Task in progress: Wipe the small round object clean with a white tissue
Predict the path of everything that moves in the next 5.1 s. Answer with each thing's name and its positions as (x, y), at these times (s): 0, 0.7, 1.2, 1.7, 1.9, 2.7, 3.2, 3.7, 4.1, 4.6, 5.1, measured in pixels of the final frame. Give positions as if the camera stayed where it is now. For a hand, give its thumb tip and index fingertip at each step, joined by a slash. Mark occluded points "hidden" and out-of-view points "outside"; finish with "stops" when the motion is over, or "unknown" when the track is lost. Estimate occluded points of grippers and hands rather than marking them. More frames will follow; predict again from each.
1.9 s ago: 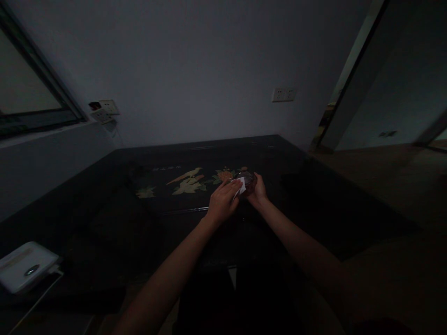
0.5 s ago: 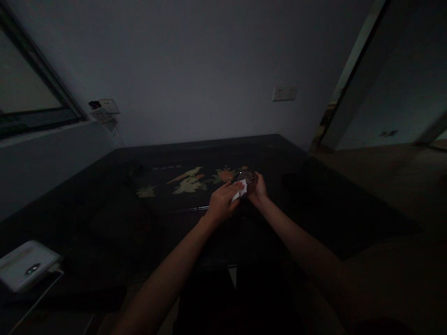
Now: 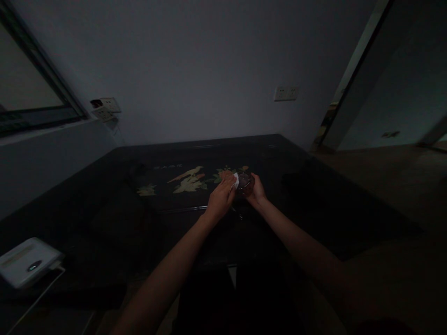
white tissue: (235, 181) (241, 183) (240, 189) (239, 184) (237, 185) (243, 188) (238, 185) (238, 187) (241, 188) (240, 187) (237, 184)
left hand: (235, 188)/(239, 179) (239, 194)/(249, 183) (236, 197)/(246, 187) (241, 197)/(246, 178) (239, 197)/(243, 179) (241, 200)/(250, 184) (240, 197)/(243, 179) (238, 194)/(244, 186) (241, 198)/(248, 186) (242, 199)/(243, 178) (238, 195)/(242, 183)

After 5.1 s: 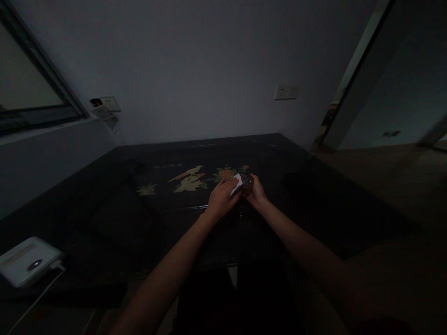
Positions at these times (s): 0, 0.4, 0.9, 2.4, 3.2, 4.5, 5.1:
small round glass dish: (246, 182) (246, 182) (247, 184) (250, 175) (257, 170) (248, 177) (247, 177)
white tissue: (237, 183) (238, 183) (239, 184) (243, 188) (232, 192) (230, 188) (230, 187)
left hand: (239, 194)/(242, 182) (239, 193)/(243, 185) (242, 197)/(246, 180) (240, 197)/(249, 184) (229, 189)/(230, 184) (224, 192)/(224, 178) (225, 191)/(225, 177)
right hand: (250, 175)/(244, 177) (250, 175)/(244, 176) (247, 175)/(243, 176) (261, 164)/(251, 169) (255, 169)/(261, 162) (242, 184)/(246, 170) (241, 184)/(246, 170)

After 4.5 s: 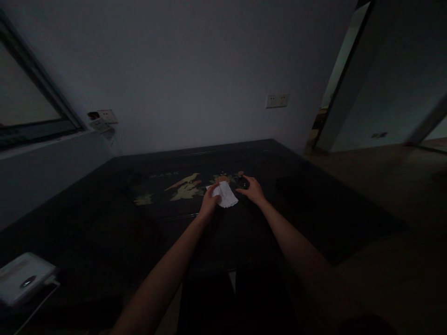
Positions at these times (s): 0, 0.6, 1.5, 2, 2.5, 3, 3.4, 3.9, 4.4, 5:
white tissue: (225, 195) (225, 193) (231, 192) (250, 202) stops
left hand: (220, 198)/(219, 184) (220, 197)/(220, 184) (230, 202)/(227, 184) (235, 202)/(237, 193) (246, 214)/(245, 201) (250, 216)/(247, 203) (249, 213)/(247, 200) (252, 216)/(250, 204) (249, 216)/(249, 202) (239, 194)/(242, 189)
right hand: (237, 190)/(241, 176) (236, 189)/(240, 176) (238, 188)/(234, 181) (256, 198)/(252, 187) (260, 204)/(254, 194) (260, 204)/(255, 195) (259, 203)/(254, 193) (259, 202)/(255, 195) (253, 208)/(250, 197) (241, 193)/(239, 194)

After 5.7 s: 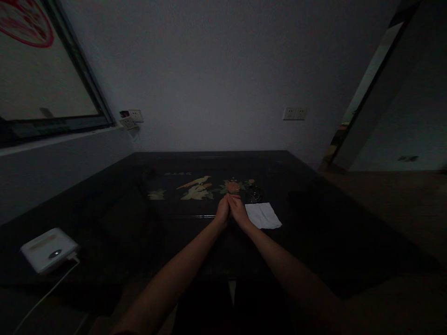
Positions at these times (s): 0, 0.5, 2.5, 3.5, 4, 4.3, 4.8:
left hand: (230, 195)/(238, 198) (230, 194)/(238, 199) (230, 194)/(237, 197) (232, 194)/(238, 199) (242, 204)/(243, 199) (257, 199)/(248, 186) (263, 200)/(250, 186)

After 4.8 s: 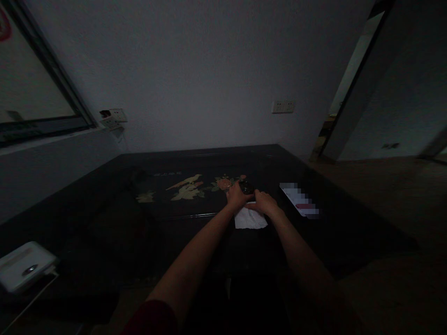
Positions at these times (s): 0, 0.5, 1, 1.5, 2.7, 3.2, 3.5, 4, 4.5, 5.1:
small round glass dish: (245, 188) (223, 187) (184, 187) (187, 188) stops
white tissue: (250, 217) (248, 215) (249, 213) (249, 212) (229, 211) (213, 209) (188, 210) (187, 210) (186, 211) (184, 214)
left hand: (254, 195)/(241, 182) (231, 193)/(221, 181) (192, 190)/(180, 182) (195, 192)/(182, 183) (224, 200)/(222, 193) (211, 201)/(211, 194) (185, 202)/(183, 196) (181, 201)/(178, 195) (180, 203)/(182, 201) (178, 203)/(180, 200)
right hand: (246, 206)/(253, 197) (246, 208)/(251, 201) (248, 203)/(251, 201) (249, 201)/(250, 200) (232, 194)/(232, 195) (231, 194)/(230, 196) (232, 194)/(231, 197) (231, 196)/(230, 199) stops

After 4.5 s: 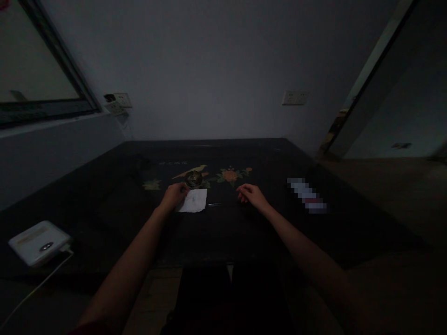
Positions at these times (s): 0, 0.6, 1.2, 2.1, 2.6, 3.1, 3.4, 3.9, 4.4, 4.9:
left hand: (186, 191)/(188, 191) (184, 192)/(186, 190) (186, 193)/(186, 190) (241, 201)/(240, 209) stops
right hand: (238, 188)/(237, 192) (238, 190)/(238, 192) (238, 190)/(237, 193) (229, 193)/(224, 198) stops

